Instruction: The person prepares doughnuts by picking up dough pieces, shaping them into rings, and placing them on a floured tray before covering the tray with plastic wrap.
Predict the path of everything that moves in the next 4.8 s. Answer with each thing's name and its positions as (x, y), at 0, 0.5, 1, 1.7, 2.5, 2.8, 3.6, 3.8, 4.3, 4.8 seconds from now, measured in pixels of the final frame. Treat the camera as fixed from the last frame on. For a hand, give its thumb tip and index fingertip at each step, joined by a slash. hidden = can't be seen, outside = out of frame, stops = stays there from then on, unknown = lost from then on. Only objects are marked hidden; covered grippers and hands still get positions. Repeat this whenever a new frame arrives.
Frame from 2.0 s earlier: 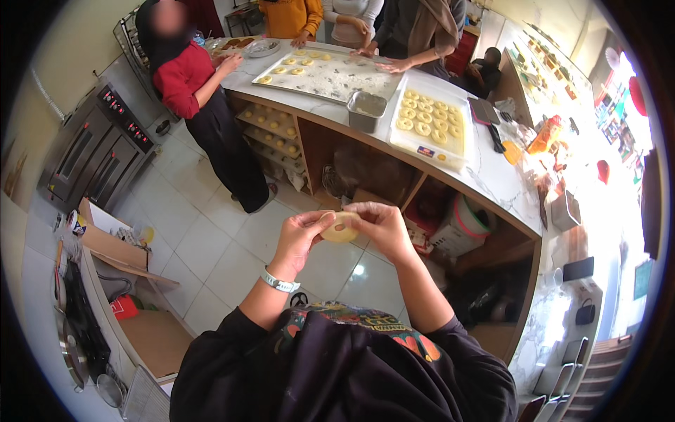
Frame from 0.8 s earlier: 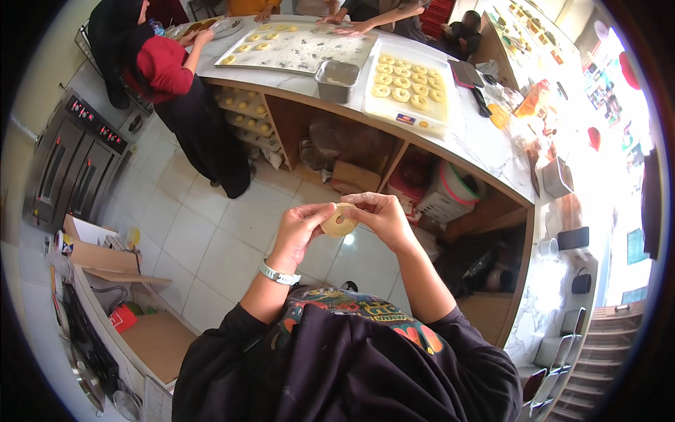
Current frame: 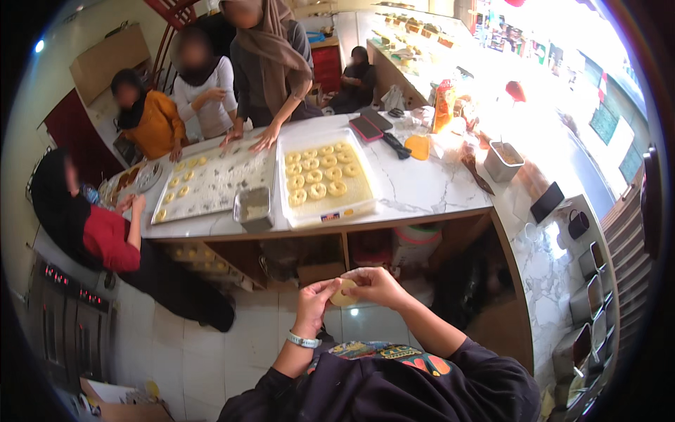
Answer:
raw dough ring: (343, 293) (309, 246) (312, 223) (338, 238) (341, 238) (319, 241) (307, 216) (307, 217) (316, 222) (358, 187)
left hand: (337, 281)/(341, 282) (311, 247)/(313, 242) (311, 229)/(312, 224) (334, 239)/(330, 235) (325, 242)/(320, 234) (312, 240)/(313, 237) (302, 218)/(304, 214) (304, 216)/(305, 213) (314, 219)/(316, 219) (298, 246)/(296, 243)
right hand: (347, 292)/(344, 281) (344, 135)/(356, 119) (316, 212)/(309, 210) (344, 236)/(338, 227) (340, 241)/(334, 237) (319, 242)/(314, 239) (314, 213)/(312, 205) (315, 217)/(312, 209) (321, 219)/(317, 211) (362, 190)/(358, 183)

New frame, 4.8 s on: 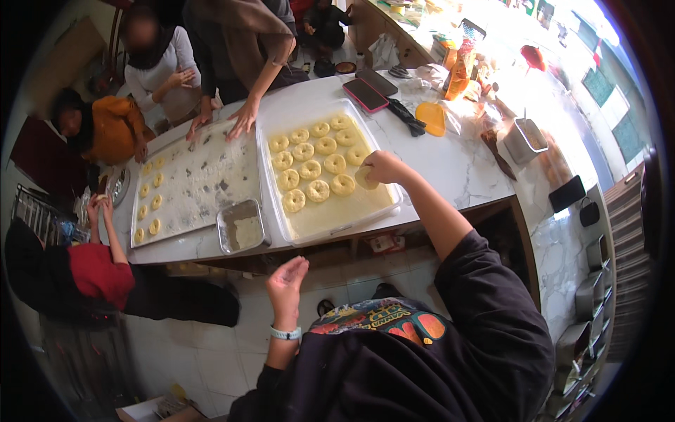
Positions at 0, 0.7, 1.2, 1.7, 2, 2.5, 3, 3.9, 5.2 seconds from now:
raw dough ring: (356, 155) (356, 155) (356, 155) (353, 157) (352, 156) (354, 157) (316, 253) (315, 264) (376, 157)
left hand: (305, 266)/(301, 259) (288, 323)/(285, 323) (294, 352)/(293, 354) (296, 352)/(296, 354) (298, 356)/(298, 357) (299, 311)/(301, 306) (308, 254)/(303, 244) (306, 259)/(307, 252) (276, 311)/(275, 308)
right hand: (370, 179)/(363, 168) (373, 177)/(370, 176) (371, 175)/(366, 178) (355, 155)/(353, 151) (353, 155)/(352, 151) (351, 164)/(349, 154) (323, 250)/(316, 237) (322, 260)/(311, 248) (376, 157)/(372, 149)

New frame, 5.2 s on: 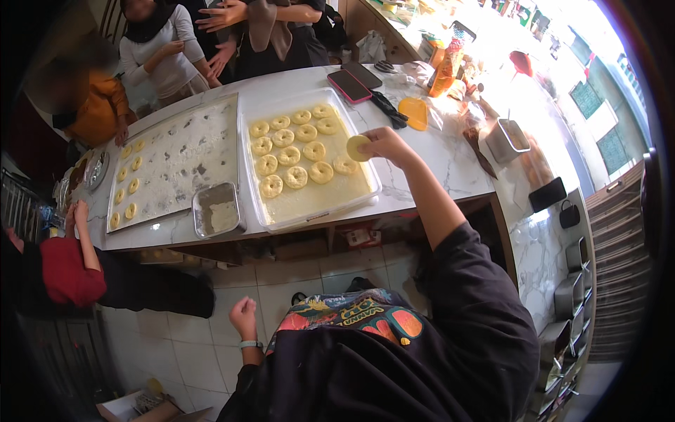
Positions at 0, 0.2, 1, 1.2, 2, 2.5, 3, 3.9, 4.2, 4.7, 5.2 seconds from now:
raw dough ring: (359, 148) (337, 140) (337, 146) stops
raw dough ring: (131, 211) (131, 211) (131, 211) (131, 211) (131, 211) (131, 211) (131, 216) (154, 193) (197, 215) (289, 207) (279, 207)
left hand: (251, 300)/(249, 297) (266, 343)/(265, 343) (278, 352)/(275, 351) (274, 352)/(272, 351) (279, 362)/(277, 360) (247, 361)/(249, 364) (129, 218)/(125, 215) (149, 193)/(154, 186) (186, 215)/(194, 203) (203, 205)/(202, 190) (160, 213)/(158, 208)
right hand: (358, 147)/(355, 140) (337, 142)/(335, 133) (344, 145)/(342, 140) (344, 143)/(341, 141) (231, 215)/(230, 214) (237, 217)/(238, 214) (219, 210)/(223, 208) (165, 223)/(173, 208) (195, 219)/(204, 203) (285, 210)/(286, 203) (294, 200)/(296, 185)

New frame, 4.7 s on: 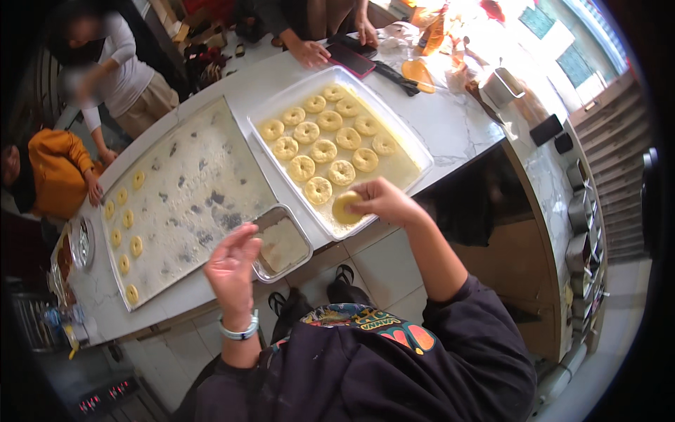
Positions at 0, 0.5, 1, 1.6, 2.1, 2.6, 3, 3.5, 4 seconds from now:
raw dough ring: (136, 246) (136, 246) (136, 246) (148, 245) (163, 228) (365, 193) (360, 196) stops
raw dough ring: (123, 265) (123, 265) (123, 265) (132, 262) (132, 259) (182, 211) (269, 212) (360, 176) (383, 180)
left hand: (258, 246)/(250, 229) (193, 274)/(187, 268) (133, 289)/(126, 284) (137, 263)/(130, 261) (131, 258)/(130, 252) (174, 217)/(177, 205) (261, 215)/(255, 194) (345, 179)/(343, 153) (278, 186)/(279, 172)
right hand: (346, 213)/(340, 204) (344, 198)/(339, 181) (175, 285)/(170, 275) (153, 248)/(150, 236) (169, 229)/(171, 216) (364, 197)/(355, 185) (363, 197)/(354, 180) (362, 177)/(353, 163) (382, 183)/(378, 174)

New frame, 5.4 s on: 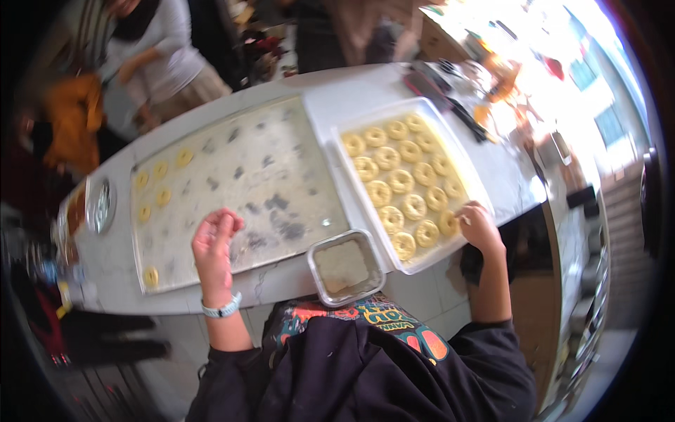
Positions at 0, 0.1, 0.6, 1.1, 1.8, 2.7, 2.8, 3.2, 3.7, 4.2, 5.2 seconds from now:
raw dough ring: (162, 196) (162, 196) (162, 196) (180, 190) (398, 146) (463, 212) (463, 213) (460, 210) (470, 213) stops
left hand: (228, 220)/(227, 211) (185, 234)/(185, 227) (148, 279)/(138, 275) (144, 314)/(139, 312) (202, 257)/(198, 249) (284, 229)/(277, 221) (284, 233)/(277, 225) (282, 245)/(277, 237) (299, 331)/(296, 328) (375, 411)/(376, 410) (435, 394)/(439, 393)
right hand: (463, 221)/(458, 217) (466, 209)/(459, 204) (176, 190)/(175, 186) (182, 199)/(182, 180) (398, 152)/(393, 136) (474, 214)/(466, 211) (473, 217)/(466, 216) (465, 217)/(465, 218) (477, 209)/(471, 206) (339, 364)/(330, 364) (296, 230)/(299, 223)

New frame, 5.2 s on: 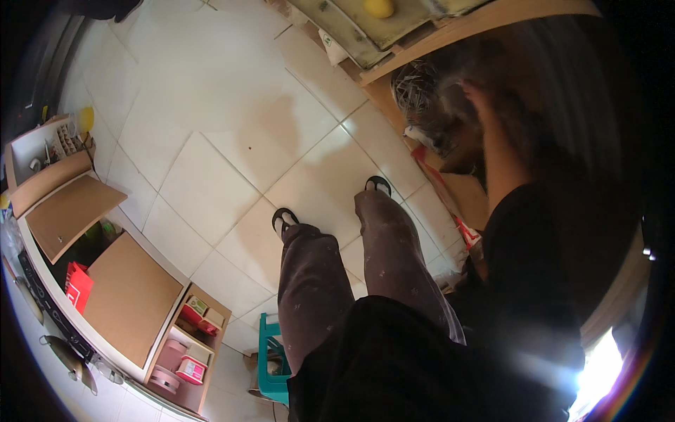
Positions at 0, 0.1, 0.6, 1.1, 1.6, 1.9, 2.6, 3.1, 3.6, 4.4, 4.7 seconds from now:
clear plastic wrap sheet: (460, 95) (469, 94) (275, 281) (274, 215) (290, 225) (266, 264) (237, 402) hidden hidden hidden hidden
left hand: (302, 369)/(304, 370) (288, 365)/(290, 365) (271, 318)/(267, 298) (202, 318)/(199, 319) (189, 301)/(185, 293) (231, 287)/(228, 261) (169, 349)/(163, 352) unknown
right hand: (461, 76)/(463, 79) (461, 99)/(464, 101) (277, 346)/(277, 335) (408, 177)/(396, 177) (444, 174)/(439, 167) (292, 324)/(310, 272) outside unknown

